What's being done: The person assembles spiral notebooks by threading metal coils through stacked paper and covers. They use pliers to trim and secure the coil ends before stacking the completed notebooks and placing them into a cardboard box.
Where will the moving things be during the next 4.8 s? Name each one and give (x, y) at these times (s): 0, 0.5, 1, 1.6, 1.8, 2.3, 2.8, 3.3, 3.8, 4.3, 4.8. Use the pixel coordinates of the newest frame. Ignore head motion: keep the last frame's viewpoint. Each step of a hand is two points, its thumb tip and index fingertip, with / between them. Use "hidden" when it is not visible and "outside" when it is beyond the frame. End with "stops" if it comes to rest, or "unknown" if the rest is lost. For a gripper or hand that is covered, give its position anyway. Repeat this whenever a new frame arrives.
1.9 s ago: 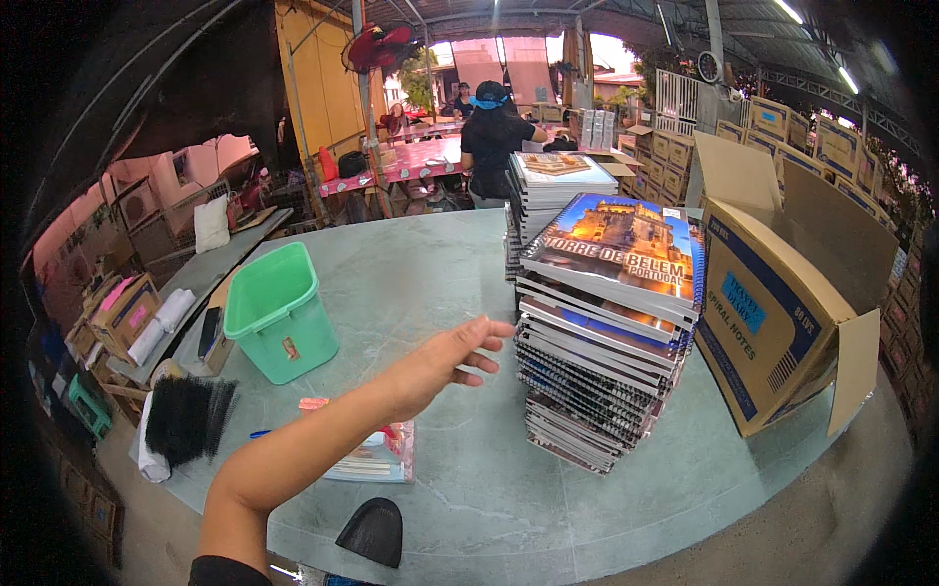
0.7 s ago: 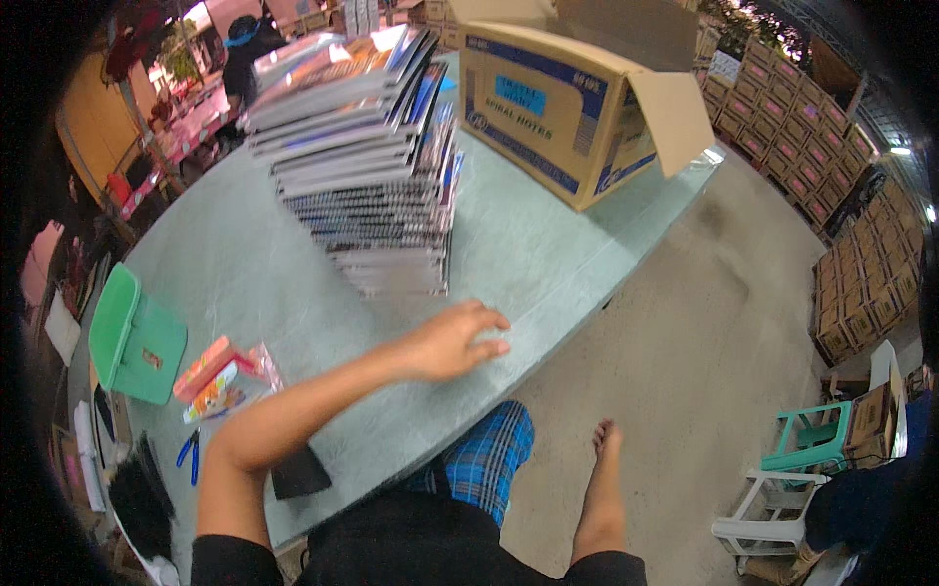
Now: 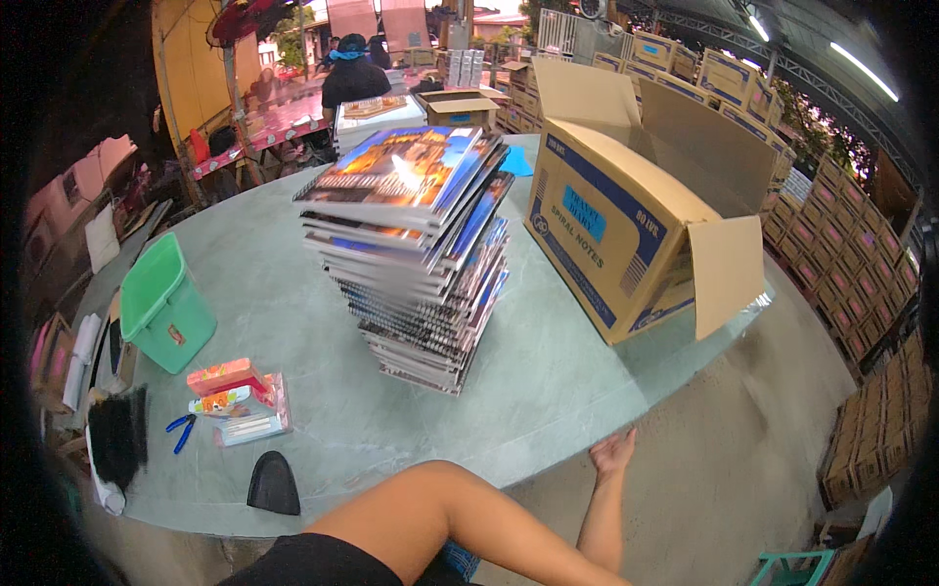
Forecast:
open cardboard box: (646, 205) (646, 205) (646, 205) (646, 205) (646, 205) (646, 205) (646, 205) (639, 219) (651, 216) (689, 215) (678, 208)
left hand: outside (779, 575)/(784, 573) (813, 570)/(816, 561) outside/(793, 584) outside/(795, 582) (734, 501)/(736, 492) (600, 340)/(601, 338) (527, 293)/(536, 296) (566, 312)/(562, 316) (578, 296)/(568, 302) (600, 316)/(596, 316)

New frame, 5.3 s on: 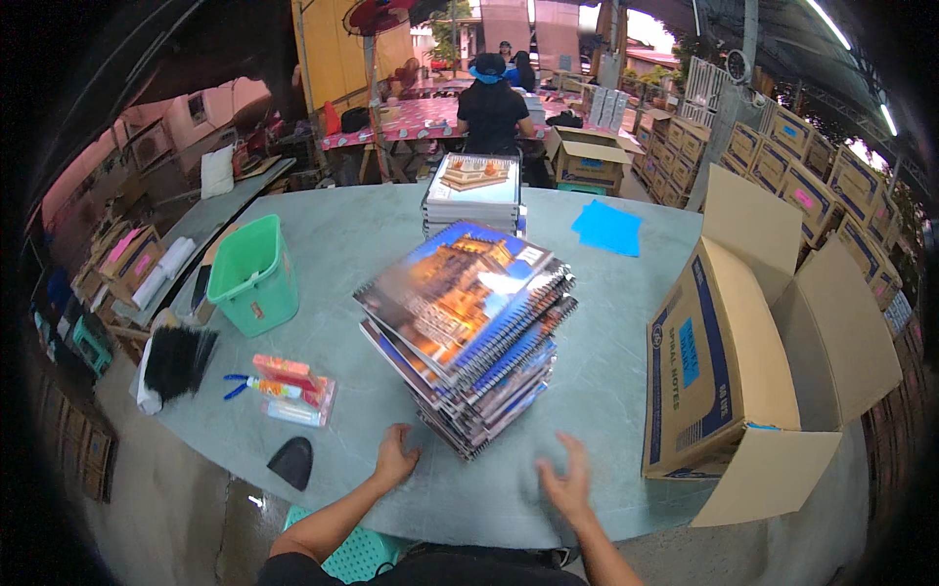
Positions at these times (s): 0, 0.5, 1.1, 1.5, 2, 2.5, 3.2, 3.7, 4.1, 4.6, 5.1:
stack of spiral notebooks with Torre de Belem cover: (467, 334) (466, 339) (549, 341) (592, 302) (593, 255) (576, 193) stops
open cardboard box: (756, 359) (756, 359) (756, 359) (756, 359) (756, 359) (756, 359) (770, 353) (781, 358) (755, 354) (748, 367) (766, 360)
blue paper sheet: (805, 404) (805, 404) (805, 404) (805, 404) (805, 404) (805, 404) (805, 404) (805, 404) (805, 404) (805, 404) (739, 409)
left hand: (419, 447)/(412, 427) (432, 429)/(436, 394) (487, 435)/(490, 408) (530, 410)/(527, 381) (555, 356)/(540, 329) (549, 407)/(542, 378) (805, 432)/(794, 407) (828, 350)/(820, 327) (752, 419)/(740, 401) (746, 399)/(730, 387) (681, 433)/(654, 435)
right hand: (543, 470)/(564, 441) (461, 466)/(498, 439) (518, 477)/(530, 458) (567, 432)/(581, 419) (592, 366)/(609, 351) (590, 469)/(590, 449) (816, 407)/(814, 421) (825, 417)/(824, 433) (829, 411)/(826, 424) (839, 404)/(831, 377) (810, 448)/(815, 432)

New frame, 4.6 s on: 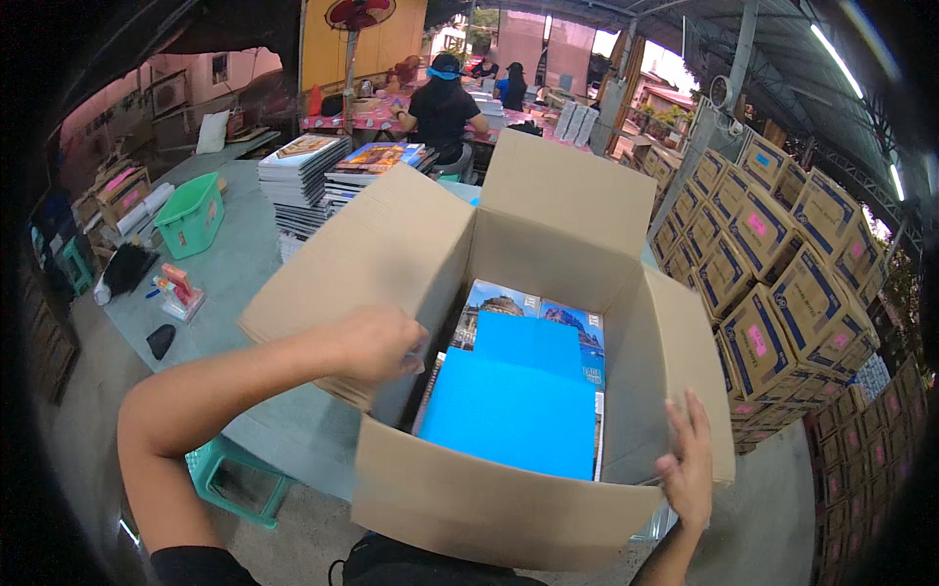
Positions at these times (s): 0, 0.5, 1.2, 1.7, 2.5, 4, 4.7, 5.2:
open cardboard box: (506, 359) (566, 360) (593, 331) (578, 330) (593, 330) (516, 361) (546, 359) (542, 349)
blue paper sheet: (511, 413) (515, 418) (529, 410) (528, 406) (535, 359) (536, 365) (536, 361) (532, 358)
bunch of spiral notebooks with waterfall cover: hidden hidden (482, 444) (482, 444) (482, 444) (482, 444) (467, 438) (464, 435)
left hand: (423, 371)/(414, 353) (426, 416)/(405, 410) (468, 395)/(445, 408) (468, 399)/(437, 407) (464, 373)/(452, 388) (500, 419)/(482, 364) (482, 397)/(449, 366) (477, 406)/(453, 374)
right hand: (652, 461)/(665, 417) (580, 509)/(612, 491) (596, 509)/(611, 487) (598, 506)/(618, 484) (598, 506)/(617, 488) (603, 496)/(633, 482) (594, 504)/(626, 488) (596, 502)/(631, 491)

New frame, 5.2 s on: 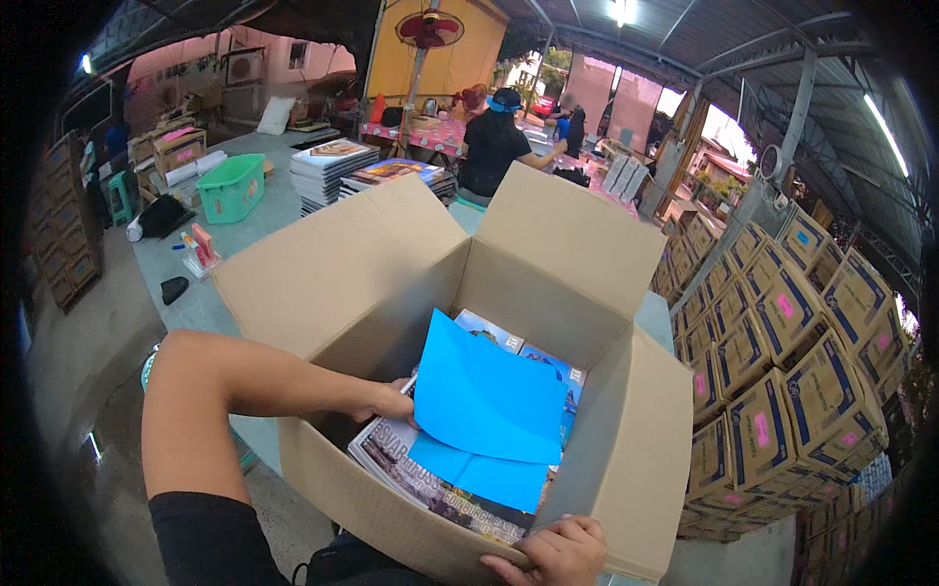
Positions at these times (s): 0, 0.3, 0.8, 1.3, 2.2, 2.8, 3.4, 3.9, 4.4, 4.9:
open cardboard box: (477, 384) (478, 382) (475, 380) (484, 379) (486, 378) (481, 379) (452, 380) (468, 378) (476, 388) (476, 381)
blue paper sheet: (487, 396) (487, 395) (486, 394) (486, 395) (487, 396) (487, 397) (493, 396) (488, 394) (489, 398) (482, 374)
left hand: (426, 429)/(420, 394) (422, 426)/(416, 391) (425, 429)/(420, 394) (421, 427)/(414, 408) (419, 427)/(410, 431) (425, 420)/(420, 432) (431, 422)/(425, 433) (425, 421)/(420, 430) (424, 425)/(411, 430) (366, 451)/(392, 399)

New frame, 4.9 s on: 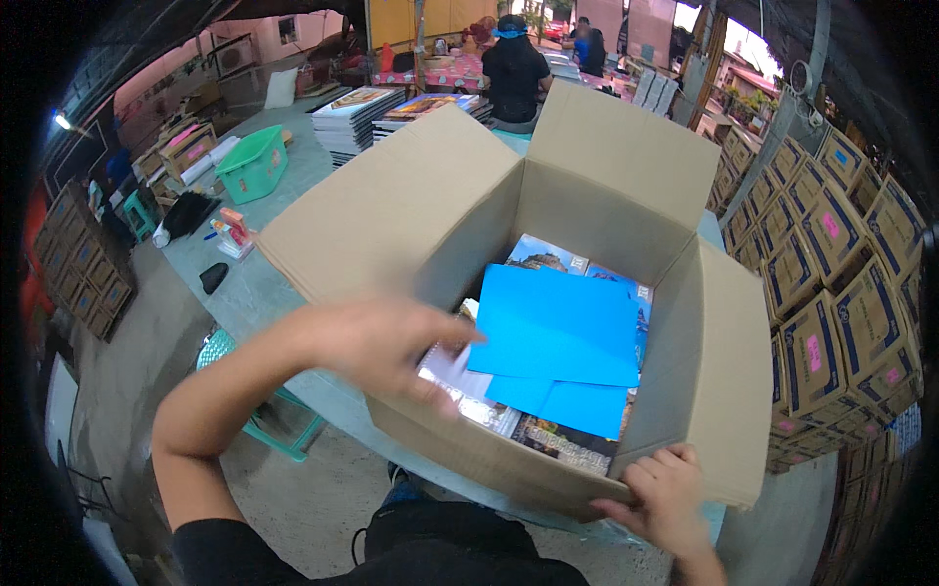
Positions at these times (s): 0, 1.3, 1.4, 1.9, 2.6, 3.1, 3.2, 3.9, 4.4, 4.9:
open cardboard box: (550, 305) (491, 263) (493, 262) (484, 282) (499, 250) (490, 294) (485, 291) (478, 284) (508, 304) (508, 304)
bunch of spiral notebooks with waterfall cover: (462, 384) (462, 384) (462, 384) (469, 364) (477, 375) (481, 382) (473, 386) (471, 387) (484, 369) (485, 377)
left hand: (450, 400)/(466, 337) (406, 416)/(406, 407) (407, 417)/(406, 408) (409, 423)/(404, 414) (422, 421)/(428, 396) (399, 435)/(416, 404) (392, 434)/(407, 404) (396, 426)/(402, 407) (491, 392)/(456, 384) (505, 405)/(478, 390)
right hand: (590, 512)/(634, 496) (474, 413)/(450, 389) (476, 413)/(451, 389) (504, 417)/(463, 379) (471, 375)/(470, 370) (476, 368)/(462, 381) (477, 370)/(460, 381) (468, 371)/(456, 373) (476, 369)/(465, 371) (476, 364)/(464, 364)

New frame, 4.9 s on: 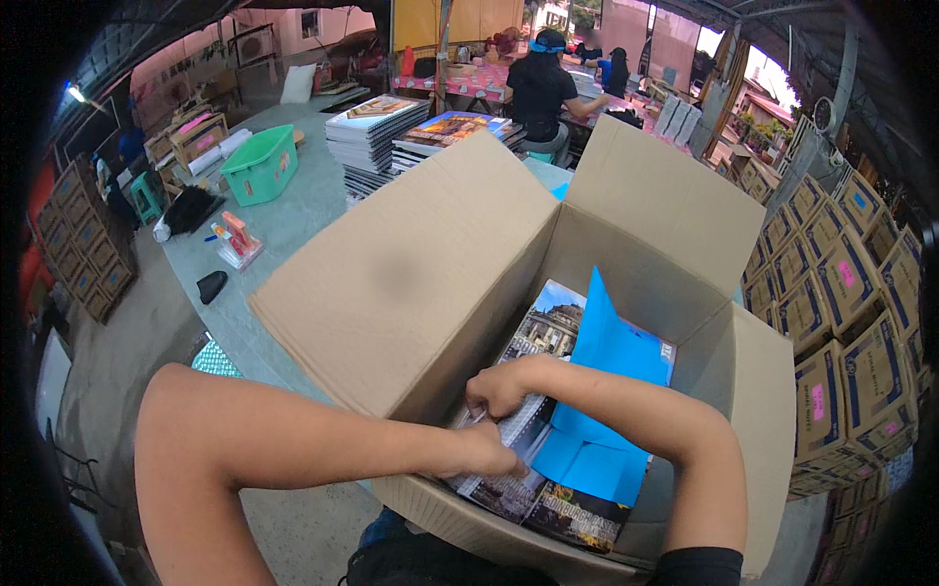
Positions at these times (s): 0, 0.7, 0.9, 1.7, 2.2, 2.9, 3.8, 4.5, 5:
bunch of spiral notebooks with waterfall cover: (506, 447) (494, 440) (496, 450) (97, 418) (108, 355) (139, 322) (220, 253) (235, 258) (273, 210)
left hand: (523, 472)/(493, 449) (542, 466)/(491, 441) (531, 467)/(490, 443) (165, 413)/(216, 385) (99, 355)/(122, 358) (132, 327)/(144, 322) (241, 297)/(250, 266) (236, 308)/(251, 271) (294, 226)/(303, 240)
right hand: (495, 424)/(480, 420) (588, 413)/(584, 395) (607, 465)/(604, 455) (413, 266)/(350, 362) (151, 343)/(167, 358) (199, 332)/(197, 342) (258, 287)/(293, 272) (264, 319)/(289, 305) (335, 212)/(347, 230)

